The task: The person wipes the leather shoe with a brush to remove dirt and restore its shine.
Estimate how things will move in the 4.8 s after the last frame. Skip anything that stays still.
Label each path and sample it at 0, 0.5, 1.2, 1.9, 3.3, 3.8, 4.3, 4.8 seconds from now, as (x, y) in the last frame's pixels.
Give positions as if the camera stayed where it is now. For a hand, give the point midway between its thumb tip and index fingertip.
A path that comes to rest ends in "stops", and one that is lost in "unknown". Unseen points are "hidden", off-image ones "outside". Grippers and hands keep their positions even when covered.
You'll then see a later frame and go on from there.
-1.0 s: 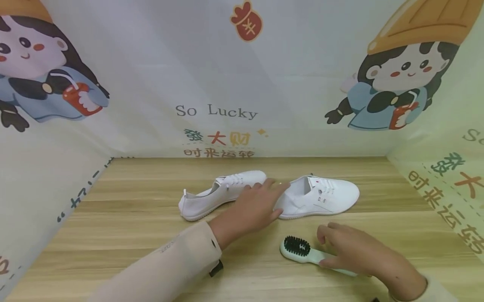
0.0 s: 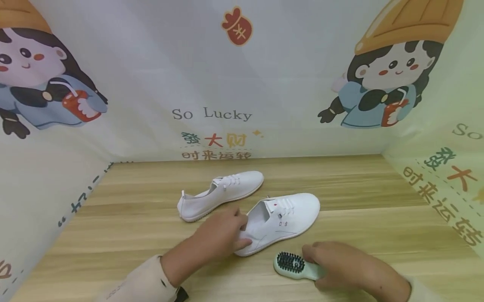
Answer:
white leather shoe: (278, 221) (274, 227) (276, 245) stops
pale green shoe brush: (307, 269) (307, 279) (290, 270) (287, 259) (262, 271) (286, 263) (273, 268) (273, 265)
left hand: (241, 231) (233, 246) (224, 251) (223, 255) (224, 245) (226, 245) (230, 243) (231, 242)
right hand: (303, 267) (299, 277) (281, 267) (276, 249) (254, 261) (275, 255) (265, 260) (266, 258)

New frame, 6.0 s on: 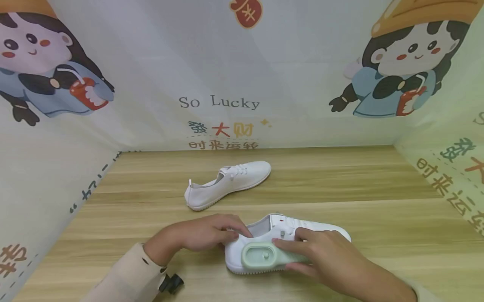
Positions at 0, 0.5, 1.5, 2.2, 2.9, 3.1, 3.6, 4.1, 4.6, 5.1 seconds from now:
white leather shoe: (287, 239) (286, 238) (286, 239) (285, 240) (280, 234) (279, 229) stops
pale green shoe brush: (277, 257) (292, 250) (292, 252) (281, 253) (300, 238) (301, 230) (298, 227) (289, 226) (305, 223) (289, 228)
left hand: (239, 232) (239, 230) (239, 231) (238, 230) (233, 221) (234, 214) (245, 219) (246, 232) stops
right hand: (270, 250) (284, 243) (283, 245) (274, 245) (291, 231) (293, 226) (290, 223) (282, 222) (296, 219) (282, 223)

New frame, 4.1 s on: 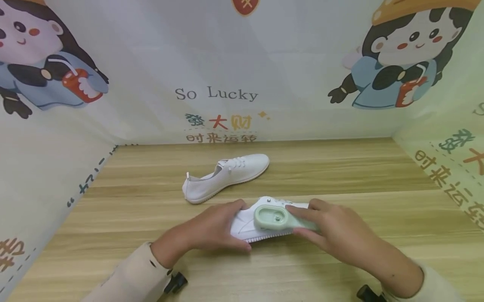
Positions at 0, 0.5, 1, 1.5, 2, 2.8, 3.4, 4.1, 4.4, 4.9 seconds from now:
pale green shoe brush: (287, 219) (303, 215) (287, 221) (300, 217) (300, 219) (295, 220) (311, 216) (294, 222) (285, 225) (293, 223)
right hand: (280, 215) (294, 212) (280, 215) (292, 213) (292, 215) (286, 214) (302, 213) (287, 217) (278, 219) (285, 219)

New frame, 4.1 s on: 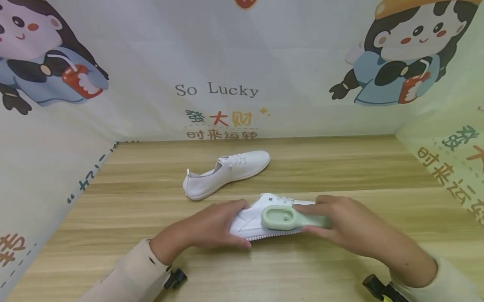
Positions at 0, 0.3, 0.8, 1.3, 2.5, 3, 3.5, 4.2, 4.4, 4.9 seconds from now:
pale green shoe brush: (295, 219) (286, 222) (294, 220) (311, 217) (303, 218) (299, 220) (313, 216) (305, 219) (301, 220) (293, 218)
right hand: (287, 214) (279, 216) (286, 216) (303, 214) (295, 215) (290, 211) (302, 210) (294, 213) (290, 213) (284, 212)

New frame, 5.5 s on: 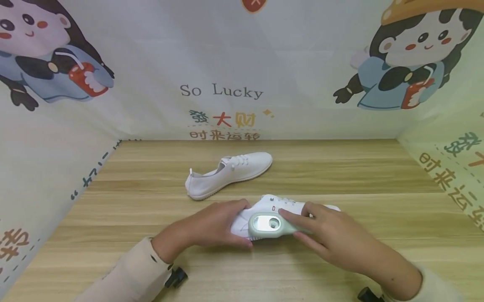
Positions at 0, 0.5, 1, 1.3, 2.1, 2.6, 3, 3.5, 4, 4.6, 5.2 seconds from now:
pale green shoe brush: (284, 225) (287, 223) (304, 220) (309, 218) (288, 227) (281, 229) (279, 231) (290, 225) (304, 223) (300, 226) (286, 229)
right hand: (278, 219) (281, 218) (298, 211) (301, 212) (283, 220) (275, 223) (274, 225) (286, 219) (298, 216) (295, 219) (281, 222)

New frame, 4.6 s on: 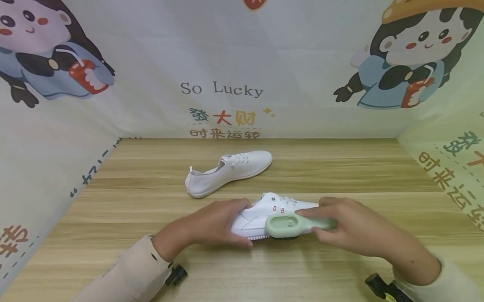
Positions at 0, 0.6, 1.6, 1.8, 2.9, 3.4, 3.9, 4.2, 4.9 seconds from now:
pale green shoe brush: (299, 224) (286, 227) (273, 225) (272, 226) (303, 217) (304, 212) (279, 216) (272, 217) (290, 215)
right hand: (295, 217) (281, 220) (267, 218) (267, 220) (298, 210) (297, 205) (273, 209) (266, 210) (283, 209)

